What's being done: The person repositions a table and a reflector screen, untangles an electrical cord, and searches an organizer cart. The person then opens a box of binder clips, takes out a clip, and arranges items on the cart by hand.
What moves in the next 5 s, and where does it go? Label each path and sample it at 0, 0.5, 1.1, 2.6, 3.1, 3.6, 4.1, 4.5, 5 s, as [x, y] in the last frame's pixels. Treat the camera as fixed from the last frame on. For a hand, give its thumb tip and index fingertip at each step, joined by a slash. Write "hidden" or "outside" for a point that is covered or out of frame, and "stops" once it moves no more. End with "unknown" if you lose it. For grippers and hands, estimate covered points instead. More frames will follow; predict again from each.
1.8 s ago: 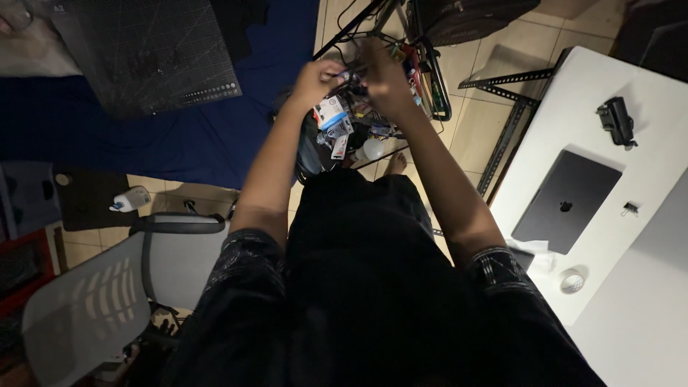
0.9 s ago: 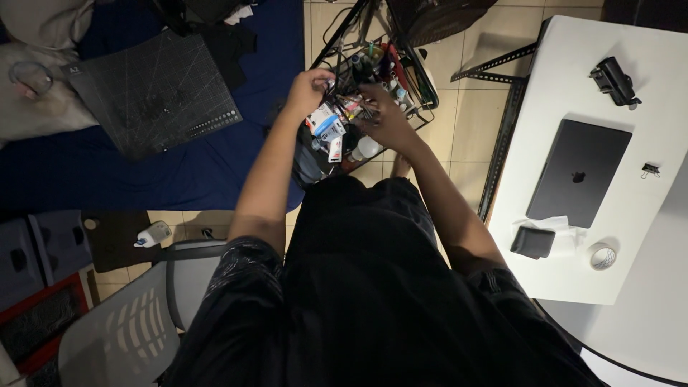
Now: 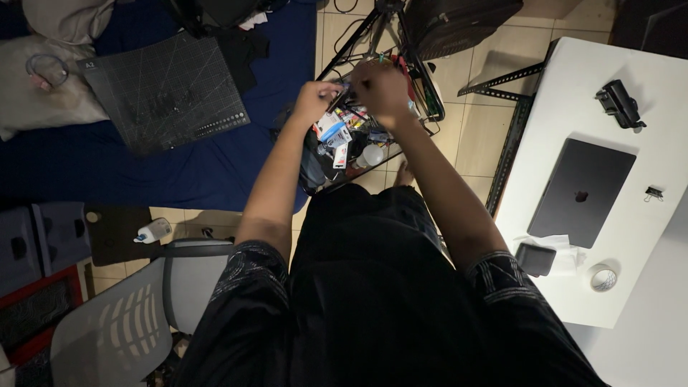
blue and white binder clip box: [330, 128] [330, 128] [330, 128] [330, 128] [330, 128] [322, 124] [321, 116] [320, 127] [312, 134]
left hand: [334, 94]/[341, 88] [332, 91]/[340, 83] [334, 108]/[339, 84] [357, 111]/[348, 78] [358, 122]/[339, 78] [326, 101]/[328, 96] [326, 131]/[313, 105] [329, 136]/[317, 104] [326, 130]/[324, 113]
right hand: [356, 78]/[356, 78] [385, 109]/[392, 99] [378, 97]/[371, 88] [365, 73]/[361, 62] [384, 66]/[378, 66] [373, 69]/[373, 69] [364, 88]/[363, 84] [375, 97]/[374, 87] [383, 110]/[382, 100]

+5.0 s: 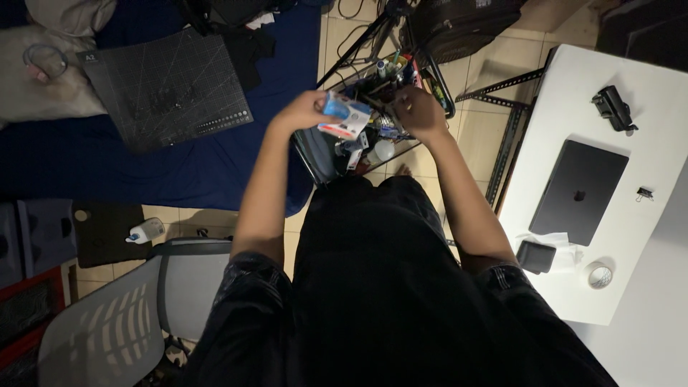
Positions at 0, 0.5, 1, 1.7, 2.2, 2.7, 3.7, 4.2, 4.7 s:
blue and white binder clip box: [344, 116] [363, 110] [620, 155] outside outside outside outside outside outside
black binder clip: [644, 193] [644, 193] [644, 193] [644, 193] [644, 193] [644, 193] [644, 193] outside outside
left hand: [339, 123]/[337, 107] [355, 109]/[356, 93] [515, 132]/[520, 106] [635, 291]/[681, 262] [635, 289]/[671, 264] [667, 233]/[684, 217] [661, 154]/[647, 156] [672, 167]/[653, 169] [684, 184]/[665, 188]
right hand: [399, 104]/[397, 95] [410, 94]/[413, 78] [521, 183]/[573, 152] [661, 302]/outside [671, 301]/outside outside [618, 191]/[635, 191] outside outside

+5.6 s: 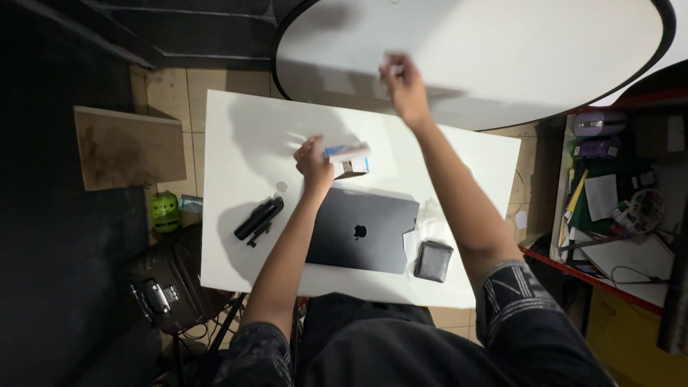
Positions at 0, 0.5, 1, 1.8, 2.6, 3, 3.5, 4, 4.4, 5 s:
blue and white binder clip box: [347, 161] [350, 160] [350, 160] [350, 160] [350, 160] [350, 160] [350, 158] [354, 151] [362, 156] [360, 159]
black binder clip: hidden hidden [393, 2] [397, 14] [383, 70] [385, 155] [350, 159] [353, 157] hidden hidden
left hand: [329, 151]/[321, 139] [351, 40]/outside outside [387, 4]/outside unknown
right hand: [383, 70]/[386, 64] [379, 0]/outside [384, 16]/[401, 3] [393, 30]/[400, 30] [384, 78]/[380, 82] [384, 158]/[386, 152] [356, 172]/[352, 159] [351, 173]/[357, 156] [364, 173]/[363, 168] [372, 168]/[376, 152]

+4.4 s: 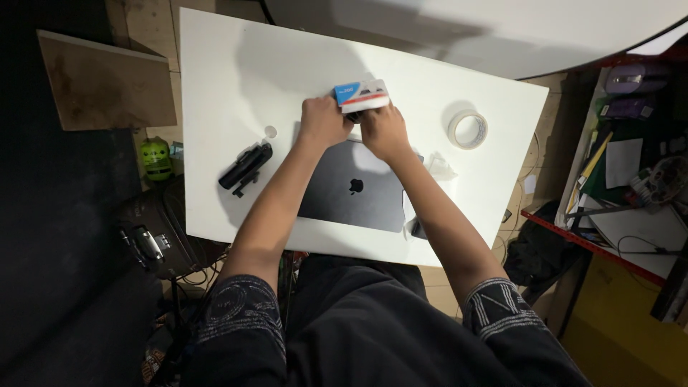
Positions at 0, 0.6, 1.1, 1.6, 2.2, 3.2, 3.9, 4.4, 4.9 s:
blue and white binder clip box: [361, 100] [360, 103] [365, 104] [463, 143] outside outside outside outside outside
left hand: [344, 115]/[338, 114] [343, 126]/[331, 82] [354, 132]/[345, 84] [433, 170]/[436, 123] [609, 361]/[635, 346] outside outside outside outside
right hand: [364, 121]/[363, 116] [374, 116]/[379, 98] [377, 115]/[378, 92] [467, 151]/[477, 143] [597, 361]/[628, 367] outside outside unknown

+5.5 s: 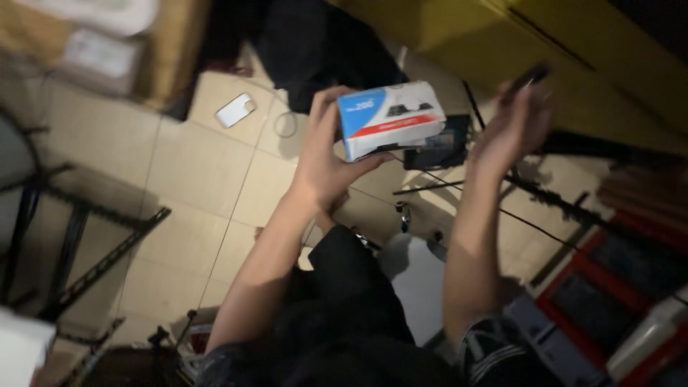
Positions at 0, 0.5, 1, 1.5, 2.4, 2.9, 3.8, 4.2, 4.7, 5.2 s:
blue and white binder clip box: [391, 120] [170, 227] outside outside hidden outside outside hidden outside outside
black binder clip: [528, 78] [163, 275] outside outside hidden hidden hidden hidden hidden hidden
left hand: [387, 159]/[364, 100] [203, 259]/[129, 228] outside outside unknown
right hand: [527, 101]/[532, 95] [183, 274]/[173, 275] outside outside unknown

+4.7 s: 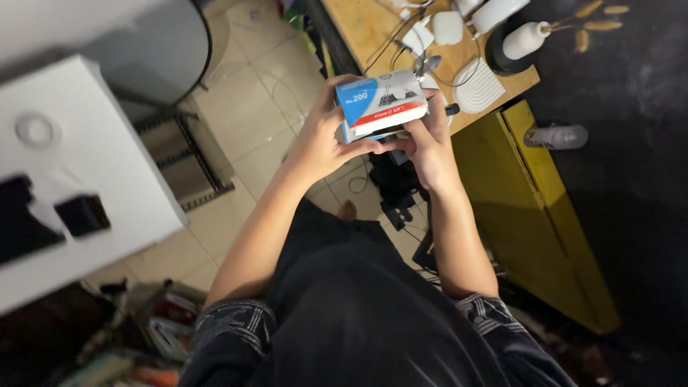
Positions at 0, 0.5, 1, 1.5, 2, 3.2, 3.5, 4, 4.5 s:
blue and white binder clip box: [382, 105] [221, 218] outside outside outside outside outside outside outside
left hand: [379, 145]/[370, 92] [212, 240]/[201, 204] outside outside outside outside outside outside outside
right hand: [407, 112]/[408, 88] [257, 203]/[253, 186] outside outside outside outside outside outside outside

